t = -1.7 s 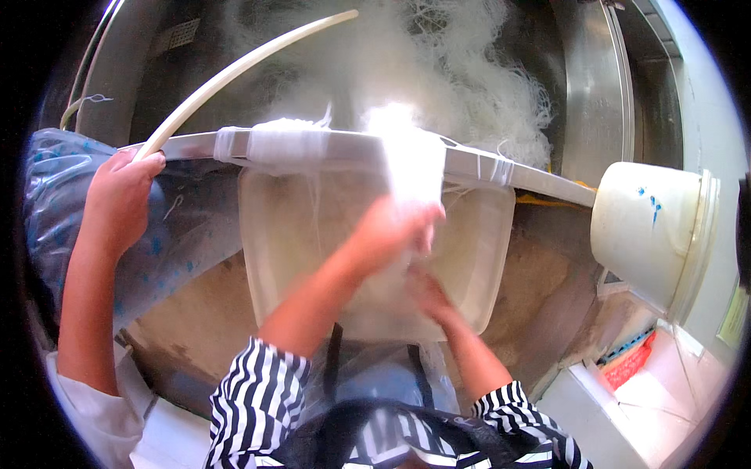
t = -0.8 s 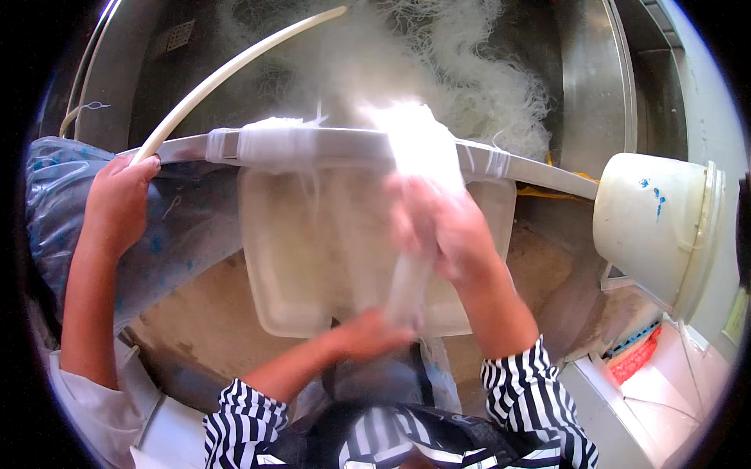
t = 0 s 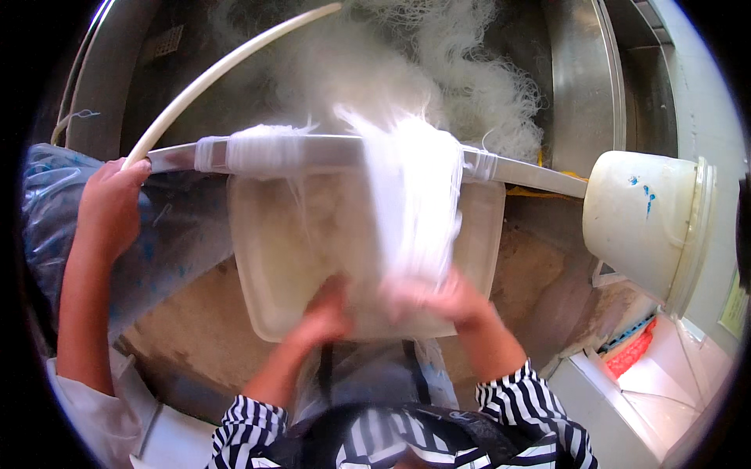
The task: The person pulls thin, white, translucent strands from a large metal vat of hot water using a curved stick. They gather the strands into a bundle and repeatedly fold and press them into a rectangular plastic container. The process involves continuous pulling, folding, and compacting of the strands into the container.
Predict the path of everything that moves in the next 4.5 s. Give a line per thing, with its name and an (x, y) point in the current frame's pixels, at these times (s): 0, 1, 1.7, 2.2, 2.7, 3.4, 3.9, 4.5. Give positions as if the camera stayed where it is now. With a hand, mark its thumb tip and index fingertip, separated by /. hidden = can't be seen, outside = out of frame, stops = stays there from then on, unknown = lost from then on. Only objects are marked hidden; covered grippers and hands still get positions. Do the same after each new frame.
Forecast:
bundle of white translucent noodles: (417, 211) (402, 216) (403, 215) (399, 226) (389, 212) (391, 209) (401, 213) (380, 198)
left hand: (351, 309)/(351, 276) (422, 196)/(441, 203) (426, 196)/(444, 213) (380, 230)/(398, 227) (368, 318)/(368, 308) (366, 329)/(354, 317) (416, 305)/(416, 297) (402, 251)/(410, 245)
right hand: (400, 289)/(386, 288) (386, 326)/(383, 313) (399, 304)/(409, 286) (372, 312)/(370, 306) (370, 235)/(363, 237) (380, 204)/(370, 217) (439, 233)/(417, 218) (411, 287)/(409, 272)

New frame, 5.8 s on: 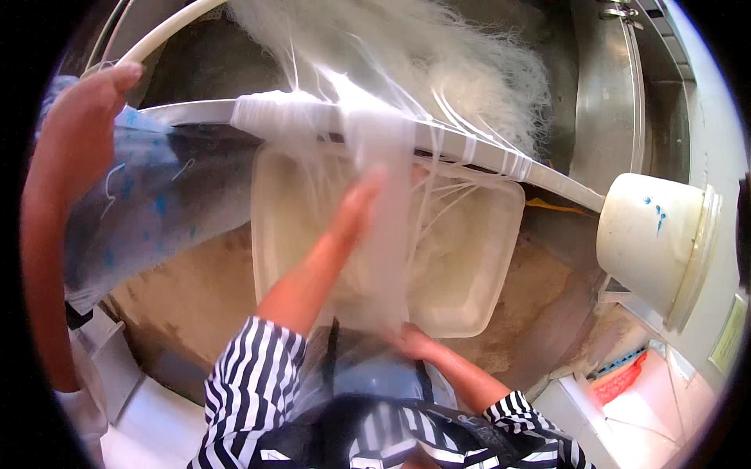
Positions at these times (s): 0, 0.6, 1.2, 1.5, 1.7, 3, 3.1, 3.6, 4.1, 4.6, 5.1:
bundle of white translucent noodles: (387, 199) (419, 194) (423, 194) (418, 191) (440, 205) (448, 209) (443, 208) (460, 205) (472, 199) (430, 211) (392, 208)
left hand: (372, 186)/(389, 183) (364, 262)/(355, 242) (389, 328)/(386, 315) (443, 194)/(451, 203) (434, 312)/(433, 306) (433, 308)/(430, 301) (408, 309)/(407, 299) (457, 292)/(456, 286) (485, 216)/(488, 230) (409, 244)/(412, 232) (341, 297)/(341, 291)
right hand: (384, 323)/(385, 308) (389, 252)/(382, 252) (413, 205)/(393, 204) (401, 302)/(405, 286) (469, 207)/(428, 200) (472, 210)/(434, 203) (449, 189)/(418, 190) (491, 227)/(455, 216) (437, 293)/(435, 290) (397, 297)/(395, 300) (357, 274)/(354, 290)

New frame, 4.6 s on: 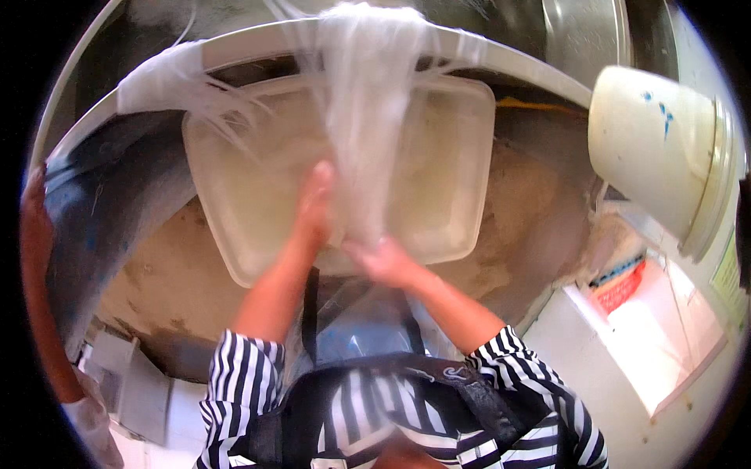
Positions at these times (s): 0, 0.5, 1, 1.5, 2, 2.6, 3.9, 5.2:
bundle of white translucent noodles: (368, 129) (318, 136) (398, 146) (374, 122) (314, 160) (356, 121) (328, 95) (360, 85)
left hand: (346, 173)/(352, 158) (297, 250)/(298, 242) (410, 270)/(403, 260) (389, 186)/(395, 195) (302, 199)/(308, 184) (316, 180)/(309, 163) (352, 244)/(339, 222) (344, 155)/(348, 136)
right hand: (350, 237)/(353, 239) (295, 223)/(299, 241) (403, 150)/(379, 148) (396, 221)/(398, 201) (320, 271)/(320, 259) (334, 215)/(335, 213) (328, 140)/(321, 152) (349, 130)/(348, 127)

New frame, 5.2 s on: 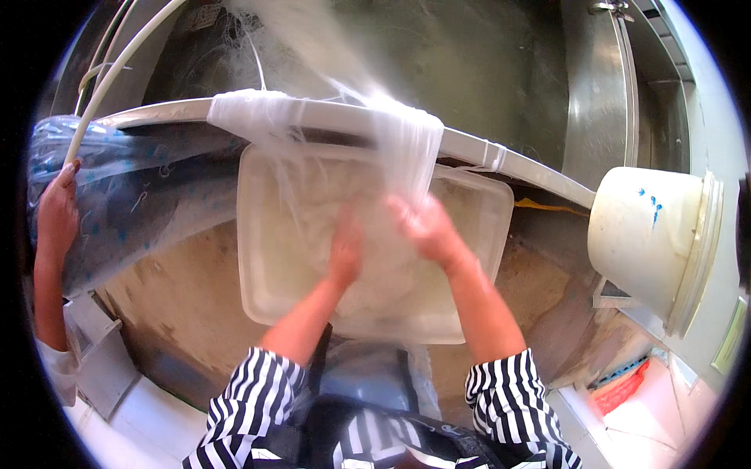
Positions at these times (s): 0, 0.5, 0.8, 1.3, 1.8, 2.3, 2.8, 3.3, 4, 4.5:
bundle of white translucent noodles: (406, 170) (421, 161) (415, 180) (386, 165) (388, 189) (395, 180) (398, 185) (386, 171) (388, 173) (379, 190)
left hand: (380, 226)/(386, 211) (382, 238)/(385, 233) (424, 239)/(424, 242) (406, 188)/(420, 200) (376, 169)/(404, 178) (351, 238)/(357, 221) (395, 295)/(399, 283) (393, 222)/(414, 225) (403, 225)/(416, 231) (383, 173)/(408, 179)
right hand: (390, 206)/(388, 203) (398, 195)/(390, 191) (441, 196)/(421, 184) (391, 255)/(390, 239) (371, 281)/(370, 272) (375, 243)/(365, 248) (418, 149)/(389, 160) (417, 257)/(416, 240) (414, 241)/(412, 227) (371, 298)/(370, 284)

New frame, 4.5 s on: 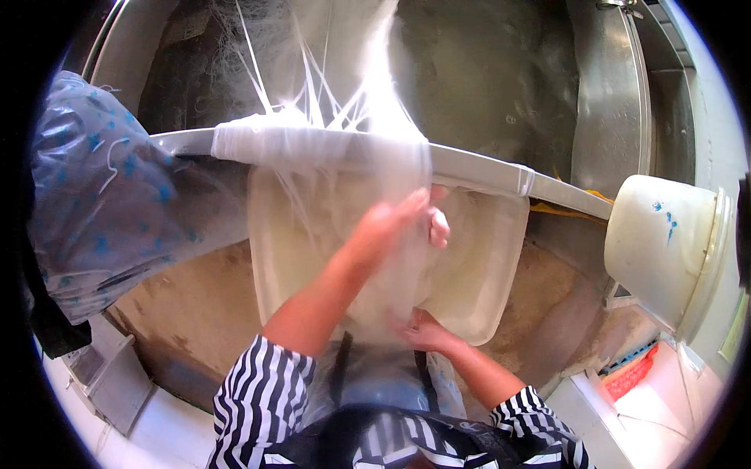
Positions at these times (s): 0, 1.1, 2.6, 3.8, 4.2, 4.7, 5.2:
bundle of white translucent noodles: (401, 211) (434, 201) (411, 227) (405, 210) (416, 236) (395, 200) (395, 229)
left hand: (411, 201)/(434, 203) (357, 283)/(348, 269) (404, 210)/(433, 215) (385, 233)/(401, 227) (435, 354)/(441, 339) (420, 254)/(432, 260) (358, 211)/(387, 205)
right hand: (396, 315)/(394, 300) (405, 253)/(395, 262) (398, 345)/(395, 334) (389, 298)/(385, 298) (428, 182)/(384, 193) (432, 269)/(421, 251) (377, 348)/(377, 342)

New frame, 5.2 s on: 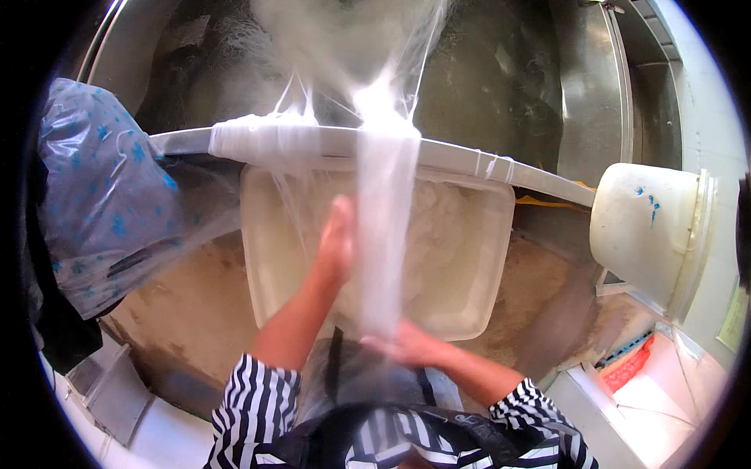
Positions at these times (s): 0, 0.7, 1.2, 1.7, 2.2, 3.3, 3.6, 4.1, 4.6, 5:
bundle of white translucent noodles: (383, 223) (401, 218) (429, 208) (413, 218) (400, 193) (406, 209) (396, 196) (395, 217) (394, 227) (383, 191)
left hand: (347, 205)/(374, 200) (376, 220)/(399, 212) (391, 309)/(395, 295) (413, 294)/(414, 291) (407, 209)/(414, 218) (364, 300)/(365, 283) (416, 218)/(433, 225) (350, 242)/(365, 231) (399, 327)/(397, 315) (404, 207)/(413, 219)
right hand: (370, 338)/(371, 334) (388, 315)/(382, 309) (438, 199)/(407, 206) (455, 213)/(425, 203) (409, 271)/(411, 256) (388, 258)/(372, 262) (402, 301)/(397, 284) (380, 306)/(374, 297) (402, 192)/(372, 193) (394, 296)/(397, 276)

